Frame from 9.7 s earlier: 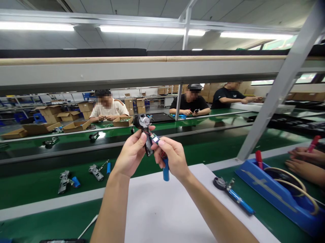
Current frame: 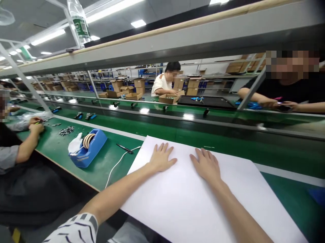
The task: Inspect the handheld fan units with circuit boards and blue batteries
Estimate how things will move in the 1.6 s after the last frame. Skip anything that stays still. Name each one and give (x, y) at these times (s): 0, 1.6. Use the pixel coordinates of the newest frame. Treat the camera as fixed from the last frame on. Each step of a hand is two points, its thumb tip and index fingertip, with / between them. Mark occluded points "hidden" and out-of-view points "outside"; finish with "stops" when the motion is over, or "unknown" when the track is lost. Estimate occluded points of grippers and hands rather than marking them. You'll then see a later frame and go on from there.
white charging cable: (118, 163) (109, 170)
left hand: (176, 160)/(172, 148) (116, 150)/(112, 148)
right hand: (193, 155)/(197, 150) (121, 148)/(124, 148)

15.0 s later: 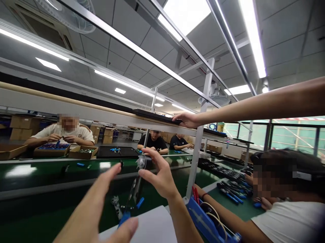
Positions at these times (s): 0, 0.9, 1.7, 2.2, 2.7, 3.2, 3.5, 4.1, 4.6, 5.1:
black handheld fan unit with circuit board and blue battery: (139, 175) (99, 193) (115, 199) (116, 182) (119, 181) (121, 180) (121, 180) (118, 180) (119, 182) (121, 179)

